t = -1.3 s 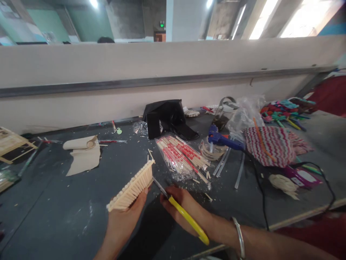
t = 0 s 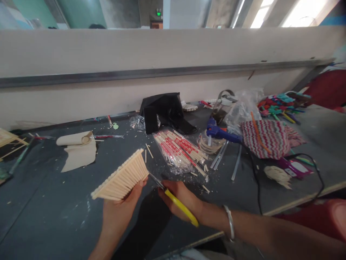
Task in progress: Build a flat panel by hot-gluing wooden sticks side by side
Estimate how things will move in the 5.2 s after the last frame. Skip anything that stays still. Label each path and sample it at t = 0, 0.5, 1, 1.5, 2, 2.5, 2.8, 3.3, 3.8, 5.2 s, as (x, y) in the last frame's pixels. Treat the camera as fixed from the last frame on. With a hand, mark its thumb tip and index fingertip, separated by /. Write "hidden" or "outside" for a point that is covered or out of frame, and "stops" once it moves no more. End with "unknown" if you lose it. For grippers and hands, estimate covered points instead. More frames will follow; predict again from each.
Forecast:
wooden stick panel: (122, 180) (112, 175) (134, 179) (137, 189) (137, 184) (136, 185) (131, 187) (131, 190) (129, 191) (143, 225)
scissors with yellow and red handles: (170, 195) (177, 184) (179, 181) (178, 189) (186, 188) (181, 171) (168, 179) (166, 182) (167, 183) (168, 194)
left hand: (144, 182)/(142, 176) (136, 189)/(135, 180) (151, 194)/(151, 184) (131, 172)/(137, 169) (127, 172)/(132, 168) (135, 183)/(136, 174) (129, 186)/(126, 174) (130, 190)/(123, 175) (128, 191)/(118, 176) (140, 204)/(150, 203)
right hand: (161, 193)/(162, 196) (162, 188)/(162, 178) (161, 191)/(161, 171) (163, 198)/(164, 180) (169, 189)/(172, 173) (167, 169)/(167, 159) (170, 178)/(162, 163) (168, 182)/(159, 165) (173, 181)/(161, 171) (172, 197)/(156, 174)

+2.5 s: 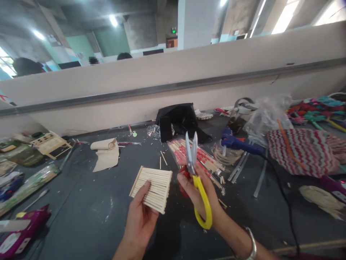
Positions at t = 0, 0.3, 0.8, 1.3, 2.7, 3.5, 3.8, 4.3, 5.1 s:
wooden stick panel: (152, 188) (147, 189) (147, 191) (145, 192) (157, 223) (164, 218) (162, 218) (154, 222) (134, 188)
scissors with yellow and red handles: (194, 178) (181, 185) (179, 188) (180, 189) (181, 200) (183, 200) (182, 200) (180, 205) (180, 206)
left hand: (151, 185)/(152, 178) (146, 188)/(143, 176) (146, 191)/(141, 177) (145, 191)/(137, 178) (155, 204)/(164, 205) (143, 200)/(154, 191) (130, 207)/(141, 182) (152, 209)/(156, 192) (155, 196)/(153, 193)
right hand: (180, 175)/(181, 166) (184, 185)/(176, 170) (181, 188)/(173, 171) (186, 188)/(174, 177) (185, 203)/(170, 179) (181, 201)/(175, 202) (178, 202)/(177, 206) (179, 211)/(174, 209) (172, 210)/(171, 215)

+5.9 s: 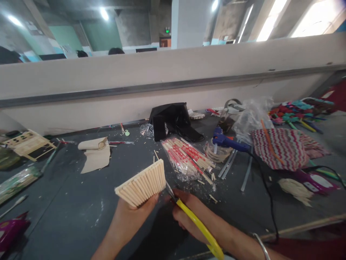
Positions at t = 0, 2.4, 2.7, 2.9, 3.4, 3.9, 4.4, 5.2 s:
wooden stick panel: (143, 183) (145, 178) (149, 196) (139, 172) (137, 174) (145, 182) (146, 180) (140, 159)
scissors with yellow and red handles: (180, 203) (181, 203) (185, 199) (187, 196) (187, 213) (185, 214) (185, 211) (182, 198)
left hand: (158, 194)/(157, 189) (160, 192)/(158, 184) (161, 199)/(162, 192) (157, 192)/(158, 188) (152, 192)/(152, 182) (159, 203)/(160, 200) (160, 199)/(160, 193) (154, 172)/(155, 168)

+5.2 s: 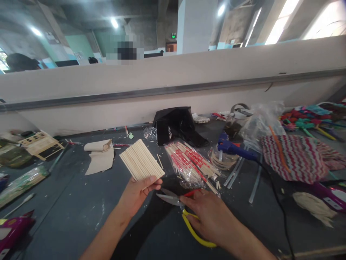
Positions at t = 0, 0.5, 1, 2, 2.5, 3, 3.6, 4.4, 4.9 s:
wooden stick panel: (142, 163) (159, 179) (160, 166) (148, 179) (149, 181) (147, 189) (148, 190) (151, 192) (149, 190)
scissors with yellow and red handles: (185, 207) (187, 207) (187, 207) (187, 207) hidden hidden (186, 186) (191, 189) (194, 182)
left hand: (156, 178)/(157, 173) (151, 172)/(155, 163) (140, 160)/(147, 160) (146, 165)/(150, 164) (145, 167)/(150, 169) (144, 175)/(150, 178) (149, 181)/(155, 182) (150, 183)/(154, 186) (146, 180)/(154, 179)
right hand: (191, 213)/(182, 199) (169, 159)/(160, 167) (163, 163)/(161, 159) (157, 166)/(156, 169) unknown

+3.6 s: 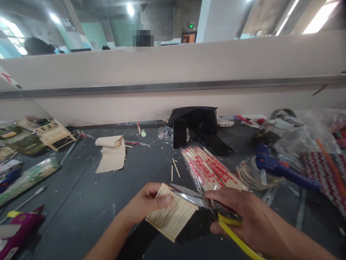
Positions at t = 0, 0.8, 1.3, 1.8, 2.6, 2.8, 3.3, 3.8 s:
scissors with yellow and red handles: (215, 209) (223, 215) (226, 205) (224, 209) (220, 217) (221, 219) (223, 218) (222, 215)
left hand: (172, 200)/(178, 201) (174, 202)/(177, 205) (170, 198)/(177, 196) (164, 187)/(171, 186) (168, 198)/(175, 197) (169, 199)/(175, 198) (169, 201)/(173, 199) (167, 197)/(173, 196)
right hand: (214, 224)/(205, 204) (221, 226)/(208, 204) (220, 209)/(211, 193) unknown

